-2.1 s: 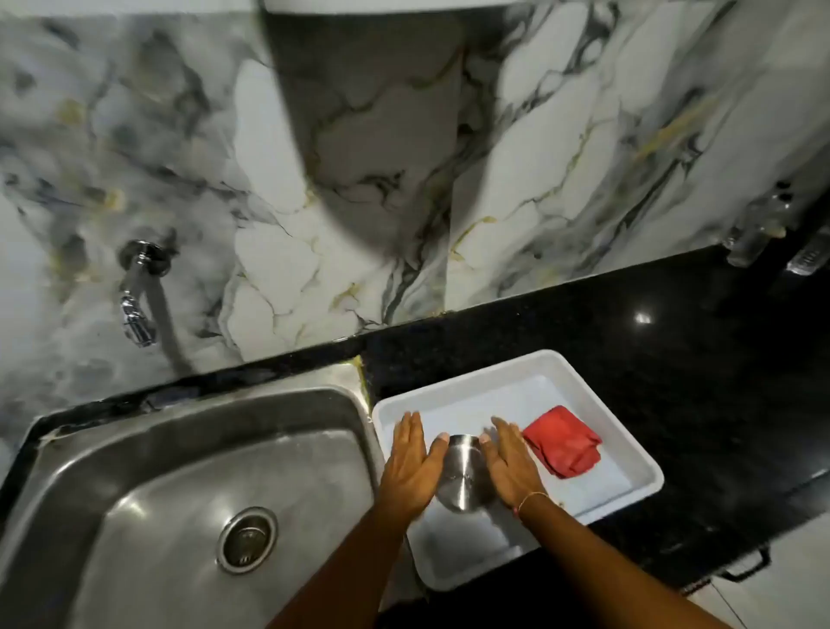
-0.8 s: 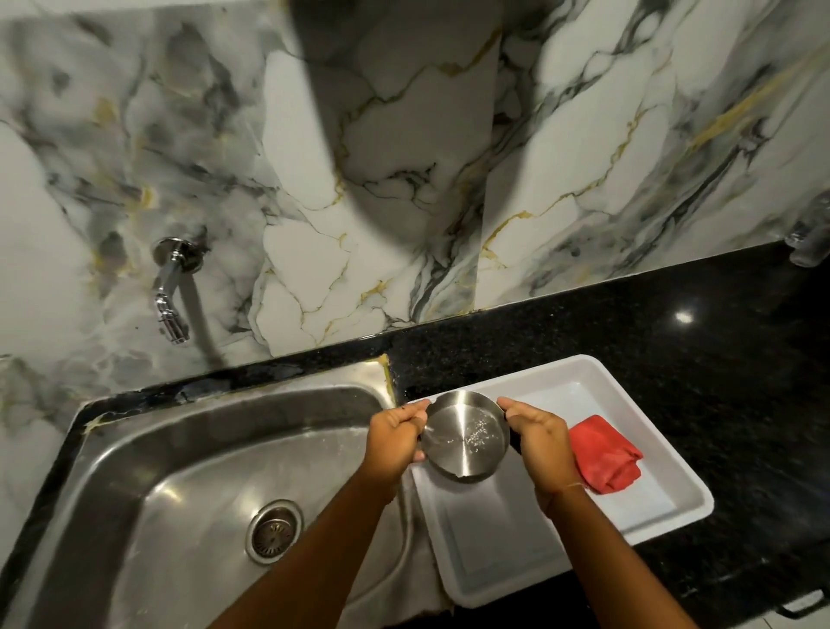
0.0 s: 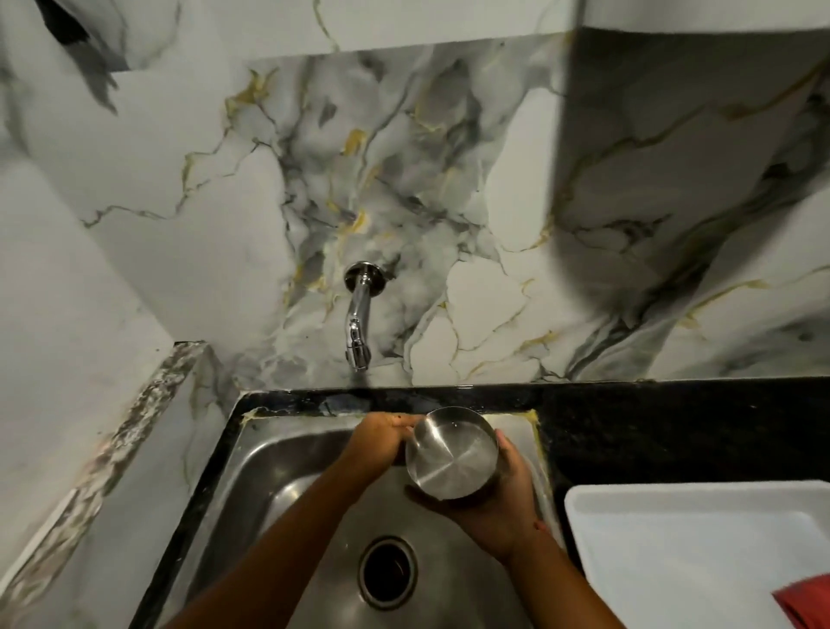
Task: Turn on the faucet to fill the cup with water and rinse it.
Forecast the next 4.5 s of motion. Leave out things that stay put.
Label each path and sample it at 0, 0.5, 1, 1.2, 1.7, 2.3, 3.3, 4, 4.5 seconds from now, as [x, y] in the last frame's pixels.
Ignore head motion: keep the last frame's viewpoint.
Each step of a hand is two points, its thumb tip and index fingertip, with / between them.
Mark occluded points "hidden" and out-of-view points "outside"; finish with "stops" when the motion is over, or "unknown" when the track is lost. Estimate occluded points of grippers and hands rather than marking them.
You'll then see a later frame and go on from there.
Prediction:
stainless steel cup: [451, 454] [388, 421] [372, 412] [374, 412] [363, 399] [366, 404] [379, 440] [387, 509] [458, 550]
left hand: [409, 437]/[425, 425] [373, 334]/[359, 353] [366, 345]/[358, 353] [367, 344]/[358, 353] [368, 343]/[360, 349] [369, 345]/[361, 350] [379, 345]/[348, 311] [384, 332]/[362, 283] [397, 493]/[383, 475]
right hand: [481, 430]/[434, 432] [413, 394]/[377, 402] [396, 385]/[359, 393] [397, 386]/[360, 395] [382, 370]/[347, 377] [388, 375]/[351, 384] [386, 404]/[362, 423] [365, 538]/[373, 482] [507, 516]/[460, 516]

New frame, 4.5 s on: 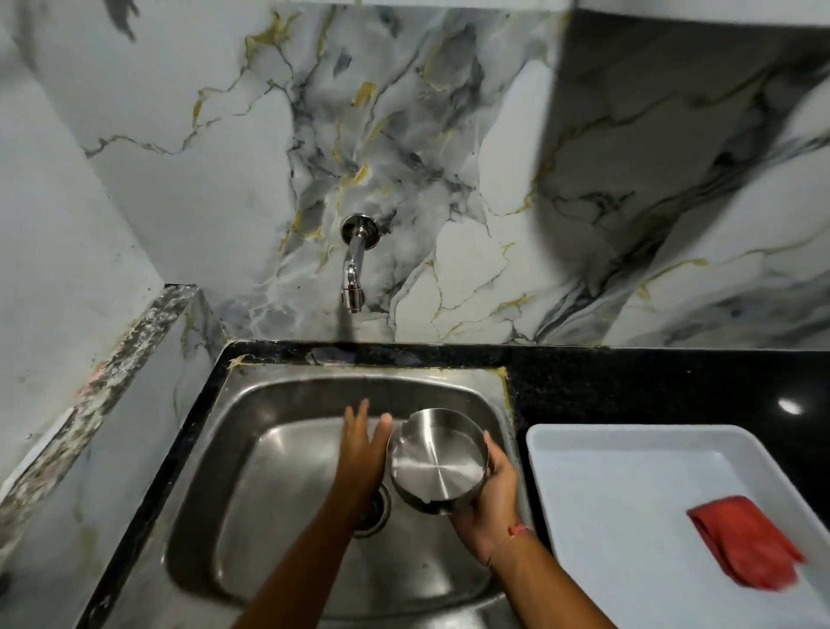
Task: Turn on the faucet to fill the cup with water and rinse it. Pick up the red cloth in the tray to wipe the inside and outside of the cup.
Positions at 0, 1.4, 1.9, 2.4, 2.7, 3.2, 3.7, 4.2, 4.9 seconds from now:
stainless steel cup: [438, 459] [564, 532] [520, 534] [506, 545] [507, 524] [515, 530] [523, 524] [519, 515] [529, 478]
red cloth: [746, 542] [707, 513] [532, 517] [511, 534] [522, 516] [554, 532] [534, 536] [539, 535] [649, 504]
left hand: [385, 416]/[371, 405] [529, 486]/[578, 500] [507, 493]/[555, 510] [498, 490]/[543, 502] [496, 474]/[548, 485] [511, 481]/[563, 505] [498, 474]/[551, 500] [505, 472]/[549, 487] [496, 454]/[523, 454]
right hand: [481, 434]/[440, 436] [711, 520]/[731, 510] [534, 529]/[528, 528] [536, 571]/[506, 538] [530, 545]/[525, 525] [555, 529]/[557, 529] [555, 580]/[517, 554] [558, 549]/[525, 538] [645, 517]/[639, 474]

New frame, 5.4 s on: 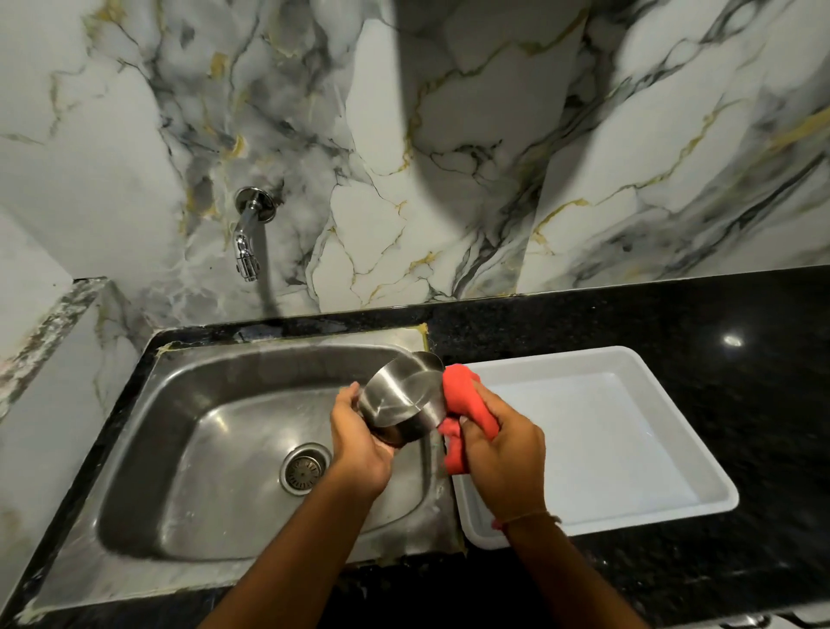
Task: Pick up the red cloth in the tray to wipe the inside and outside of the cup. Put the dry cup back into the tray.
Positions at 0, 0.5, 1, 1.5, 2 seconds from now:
stainless steel cup: [405, 399] [403, 399] [413, 389] [526, 430] [520, 444]
red cloth: [464, 411] [465, 412] [461, 443] [626, 439] [607, 434]
left hand: [364, 385]/[389, 383] [354, 385]/[368, 385] [371, 389]/[383, 385] [487, 419]/[497, 415] [491, 433]/[490, 428]
right hand: [459, 421]/[464, 378] [461, 424]/[463, 380] [465, 446]/[458, 416] [622, 425]/[616, 408] [617, 421]/[606, 410]

